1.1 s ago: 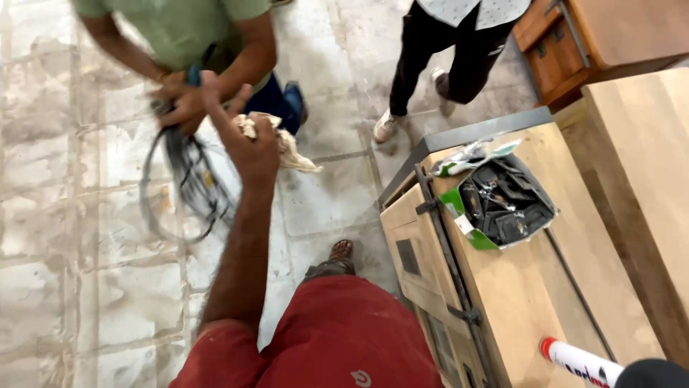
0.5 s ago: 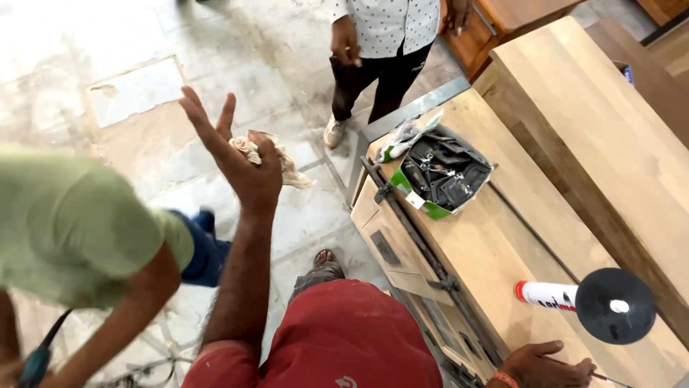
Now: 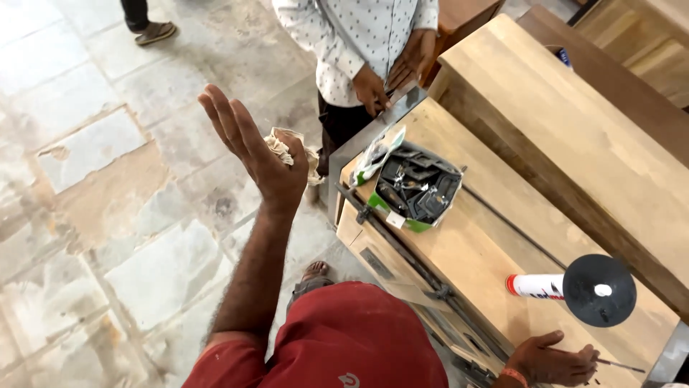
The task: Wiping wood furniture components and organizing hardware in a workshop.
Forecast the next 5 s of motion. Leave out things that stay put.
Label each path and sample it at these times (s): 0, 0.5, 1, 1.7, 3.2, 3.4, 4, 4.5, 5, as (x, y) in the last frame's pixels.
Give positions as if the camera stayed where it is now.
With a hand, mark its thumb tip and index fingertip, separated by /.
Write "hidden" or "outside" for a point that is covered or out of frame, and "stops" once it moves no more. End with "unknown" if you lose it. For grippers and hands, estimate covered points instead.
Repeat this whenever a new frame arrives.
crumpled cream cloth rag: (289, 153) (283, 66) (334, 60) (360, 125) (453, 304) (454, 305) (442, 302) (426, 291) (422, 307)
thin metal hand tool: (614, 363) hidden hidden outside outside outside outside stops
left hand: (275, 130)/(232, 101) (276, 40)/outside (333, 27)/outside (366, 114)/(361, 74) (439, 306)/(457, 302) (440, 301)/(454, 304) (428, 300)/(441, 305) (400, 308)/(417, 317) (433, 305)/(421, 289)

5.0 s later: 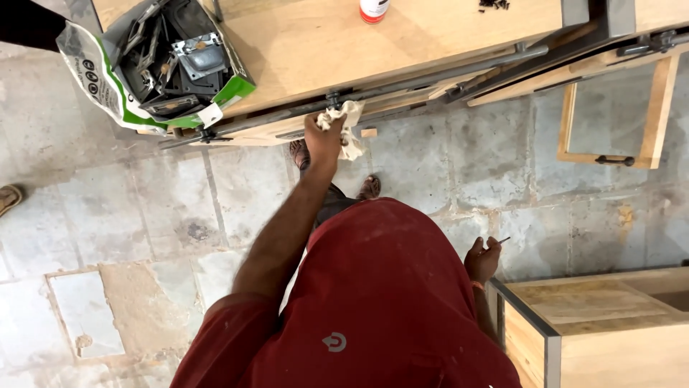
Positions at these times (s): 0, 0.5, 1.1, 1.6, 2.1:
crumpled cream cloth rag: (343, 126) (333, 137) (328, 157) (364, 160) (469, 182)
thin metal hand tool: (501, 241) (495, 253) (500, 236) (504, 220) (513, 179)
left hand: (345, 116)/(329, 115) (333, 119)/(323, 117) (320, 145)/(311, 138) (360, 141)/(363, 132) (468, 166)/(474, 153)
right hand: (480, 237)/(491, 237) (476, 248)/(487, 250) (480, 238)/(489, 237) (492, 219)/(493, 213) (465, 206)/(486, 192)

